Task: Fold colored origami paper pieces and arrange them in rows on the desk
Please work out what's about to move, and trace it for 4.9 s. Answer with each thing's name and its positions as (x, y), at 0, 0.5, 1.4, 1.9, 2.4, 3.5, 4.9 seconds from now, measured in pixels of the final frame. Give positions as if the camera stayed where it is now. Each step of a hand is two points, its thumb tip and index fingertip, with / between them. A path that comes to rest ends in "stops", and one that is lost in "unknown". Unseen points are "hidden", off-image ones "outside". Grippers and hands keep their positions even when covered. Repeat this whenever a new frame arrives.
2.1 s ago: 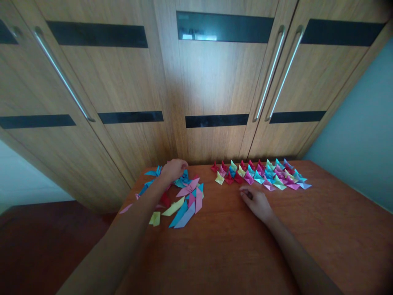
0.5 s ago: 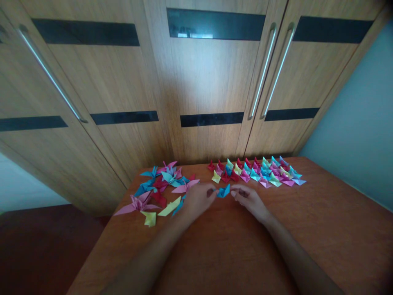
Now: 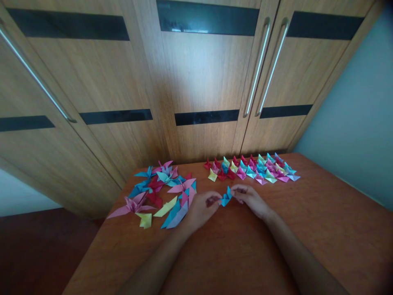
small blue origami crane: (227, 197) (241, 191) (248, 182) (251, 178) stops
small blue origami crane: (179, 180) (179, 180) (179, 180) (179, 180) (179, 180) (179, 180) (197, 178)
left hand: (220, 202)/(223, 200) (236, 196)/(241, 196) (254, 182)/(255, 183) (223, 192)/(228, 190) (191, 198)/(195, 195) (172, 178)/(179, 172) (190, 184)/(194, 180)
right hand: (232, 192)/(230, 195) (257, 175)/(254, 176) (264, 174)/(262, 175) (253, 182)/(257, 179) (254, 184)/(254, 180) (221, 206)/(218, 209) (220, 195)/(217, 197)

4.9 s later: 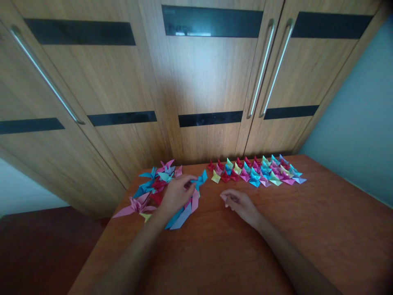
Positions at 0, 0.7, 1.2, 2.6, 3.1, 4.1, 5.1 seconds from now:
small blue origami crane: (201, 179) (222, 206) (231, 190) (244, 182) stops
left hand: (194, 185)/(198, 181) (215, 208)/(219, 207) (226, 196)/(230, 196) (204, 213)/(211, 211) (186, 210)/(191, 207) (170, 200)/(175, 195) (181, 170)/(181, 172)
right hand: (224, 197)/(221, 198) (227, 200)/(227, 202) (236, 217)/(232, 219) (247, 188)/(250, 191) (246, 188)/(250, 190) (225, 205)/(229, 211) (224, 202)/(229, 208)

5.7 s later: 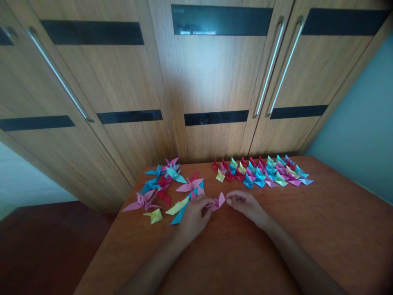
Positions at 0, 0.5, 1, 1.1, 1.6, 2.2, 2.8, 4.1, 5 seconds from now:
small pink origami crane: (218, 202) (222, 203) (234, 189) (238, 189) (240, 184) stops
red origami crane: (164, 183) (164, 183) (164, 183) (164, 183) (164, 183) (164, 183) (164, 183) (163, 175) (161, 182)
left hand: (212, 209)/(218, 208) (215, 211)/(219, 207) (228, 196)/(233, 194) (234, 193)/(237, 194) (241, 186)/(242, 188) (237, 191)/(240, 190) (165, 194)/(167, 188) (162, 178)/(164, 175) (146, 222)/(154, 214)
right hand: (228, 201)/(226, 200) (229, 198)/(227, 202) (241, 207)/(241, 210) (244, 213)/(243, 217) (245, 212)/(242, 215) (244, 208)/(241, 209) (234, 203)/(232, 206) stops

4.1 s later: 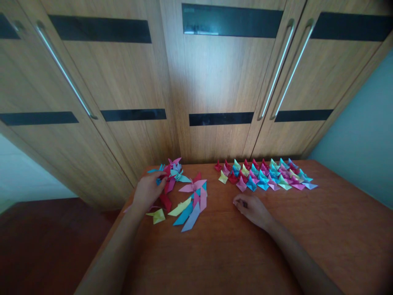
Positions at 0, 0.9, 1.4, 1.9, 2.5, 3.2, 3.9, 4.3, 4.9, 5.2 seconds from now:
small yellow origami crane: (158, 216) (159, 216) (164, 215) (224, 200) (231, 198) (232, 186) stops
red origami crane: (166, 174) (163, 181) stops
left hand: (165, 177)/(167, 175) (148, 222)/(156, 213) (157, 218)/(159, 215) (216, 201)/(218, 202) (224, 201)/(228, 200) (232, 190)/(231, 192) (233, 190)/(233, 191) (232, 190)/(233, 191) (201, 187)/(203, 185) (185, 187)/(186, 182)
right hand: (237, 202)/(235, 206) (237, 204)/(235, 207) (236, 204)/(235, 207) (232, 203)/(228, 194) (236, 195)/(236, 200) (240, 201)/(238, 204) stops

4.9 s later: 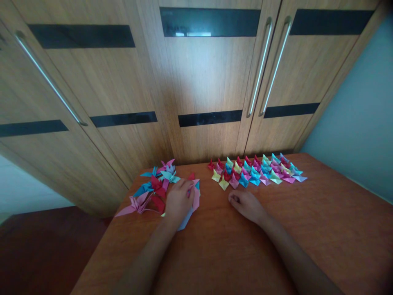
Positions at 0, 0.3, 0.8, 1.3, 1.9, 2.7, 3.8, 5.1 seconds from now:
large pink origami crane: (186, 186) (186, 186) (184, 186) (222, 208) (223, 221) (219, 213) (223, 202) (232, 194)
left hand: (192, 188)/(195, 185) (178, 188)/(178, 183) (175, 188)/(179, 184) (212, 209)/(218, 205) (221, 220)/(223, 227) (210, 213)/(210, 218) (213, 207)/(216, 211) (221, 215)/(225, 216)
right hand: (232, 199)/(231, 203) (233, 199)/(231, 203) (232, 198)/(231, 202) (235, 202)/(231, 200) (227, 218)/(226, 217) (231, 211)/(229, 213) (231, 203)/(232, 206) (235, 198)/(239, 201)

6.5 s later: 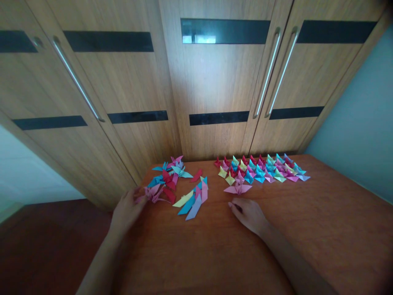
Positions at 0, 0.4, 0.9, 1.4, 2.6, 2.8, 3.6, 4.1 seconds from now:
large pink origami crane: hidden (151, 194) (171, 178) (226, 207) (230, 220) (230, 218) (222, 207) (220, 203)
right hand: (231, 204)/(237, 213) (231, 204)/(237, 213) (231, 203)/(237, 213) (231, 204)/(230, 201) (247, 213)/(245, 220) (250, 208)/(249, 219) (228, 203)/(231, 213) (232, 197)/(229, 204)

